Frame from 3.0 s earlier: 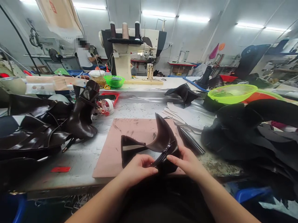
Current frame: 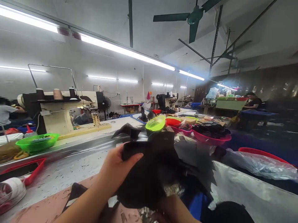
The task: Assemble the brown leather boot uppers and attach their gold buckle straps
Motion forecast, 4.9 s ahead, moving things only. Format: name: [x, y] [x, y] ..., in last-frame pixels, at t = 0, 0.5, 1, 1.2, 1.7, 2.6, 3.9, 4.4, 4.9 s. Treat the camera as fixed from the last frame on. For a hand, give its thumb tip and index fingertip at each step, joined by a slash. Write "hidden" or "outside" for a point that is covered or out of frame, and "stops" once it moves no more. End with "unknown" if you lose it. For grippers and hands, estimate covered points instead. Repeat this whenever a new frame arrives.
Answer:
brown leather boot upper: [79, 195] [79, 195] [79, 195] [79, 195] [79, 195] [79, 195] [72, 221] outside outside
black fabric boot lining: [142, 173] [166, 169] [166, 200] [155, 214] [162, 194] [162, 187] [148, 196] [113, 196] [79, 195]
right hand: [153, 213]/[152, 212] outside [161, 173]/[159, 157] [160, 180]/[152, 167] [164, 170]/[166, 162] [169, 167]/[173, 162] [131, 185]/[130, 183] unknown

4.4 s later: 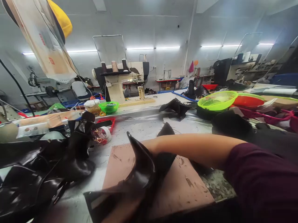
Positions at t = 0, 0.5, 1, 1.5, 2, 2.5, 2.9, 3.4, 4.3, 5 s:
brown leather boot upper: [155, 172] [138, 178] [138, 197] [133, 204] [128, 217] [218, 210] [222, 201] [221, 207] hidden outside
black fabric boot lining: [188, 156] [154, 146] [150, 156] [144, 171] [133, 198] [210, 192] [214, 187] [203, 178] [206, 172] [199, 160]

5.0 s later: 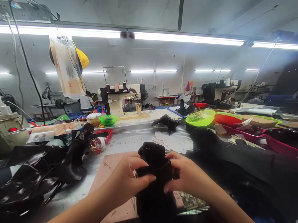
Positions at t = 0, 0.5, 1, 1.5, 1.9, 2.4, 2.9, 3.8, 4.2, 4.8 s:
brown leather boot upper: [155, 186] [160, 188] [163, 190] [173, 189] [168, 196] [164, 203] [159, 205] [154, 207] stops
black fabric boot lining: [154, 158] [160, 159] [162, 161] [181, 169] [180, 179] [176, 182] [168, 183] [166, 181] [166, 181] [164, 177]
left hand: [151, 176]/[154, 177] [158, 174]/[158, 179] [163, 178]/[164, 179] [175, 172]/[172, 159] [175, 189]/[168, 185] [172, 189]/[159, 180] [155, 184]/[152, 184] [157, 190]/[152, 188] [157, 186]/[151, 185] [157, 180]/[152, 175]
right hand: [162, 190]/[164, 176] [163, 178]/[172, 173] [170, 180]/[179, 172] [188, 177]/[192, 174] [183, 184]/[186, 180] [188, 189]/[190, 189] [188, 195]/[181, 195] [174, 196]/[174, 190] [178, 196]/[178, 194] [174, 190]/[183, 193]

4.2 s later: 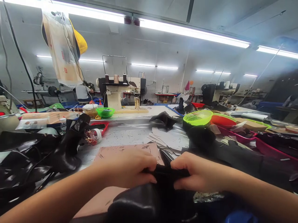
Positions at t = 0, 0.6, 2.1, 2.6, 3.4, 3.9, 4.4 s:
brown leather boot upper: [154, 199] [153, 198] [146, 189] [143, 155] [129, 167] [130, 166] [131, 170]
black fabric boot lining: [164, 175] [163, 171] hidden hidden [113, 163] [112, 167] [115, 169]
left hand: [154, 179]/[149, 178] [155, 173]/[150, 169] [130, 192]/[119, 201] [134, 127]/[134, 128] [114, 173]/[120, 177] [123, 195]/[133, 180] [115, 190]/[118, 175]
right hand: [175, 190]/[175, 188] [172, 184]/[180, 187] [179, 191]/[179, 196] [137, 217]/[138, 218] [153, 158]/[154, 166] [143, 153]/[141, 144] [147, 149]/[144, 147]

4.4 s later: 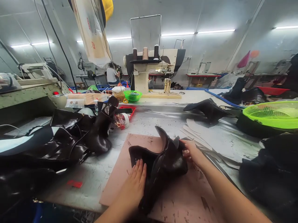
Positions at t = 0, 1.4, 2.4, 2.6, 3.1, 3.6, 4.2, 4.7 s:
brown leather boot upper: [161, 166] [166, 173] [171, 173] [167, 169] [165, 168] stops
black fabric boot lining: [142, 160] [150, 159] [156, 158] [196, 150] stops
left hand: [143, 184]/[145, 167] [141, 189]/[143, 185] [148, 181]/[154, 173] [144, 175]/[149, 165] [141, 170]/[146, 166] [139, 169]/[145, 165] [140, 172]/[143, 161] [137, 172]/[142, 163]
right hand: [182, 145]/[177, 141] [176, 179]/[171, 171] [182, 172]/[181, 176] [181, 165]/[180, 173] [192, 172]/[189, 173] [195, 177]/[180, 175] [189, 171]/[194, 176] [189, 184]/[191, 181]

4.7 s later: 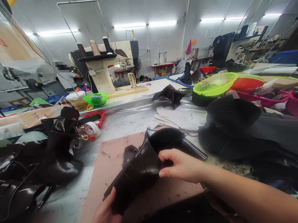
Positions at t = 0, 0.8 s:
brown leather boot upper: [139, 168] [138, 118]
black fabric boot lining: [163, 139] [138, 114]
left hand: [114, 186]/[119, 173] [130, 185]/[131, 175]
right hand: [159, 175]/[161, 171] [160, 160]/[154, 162]

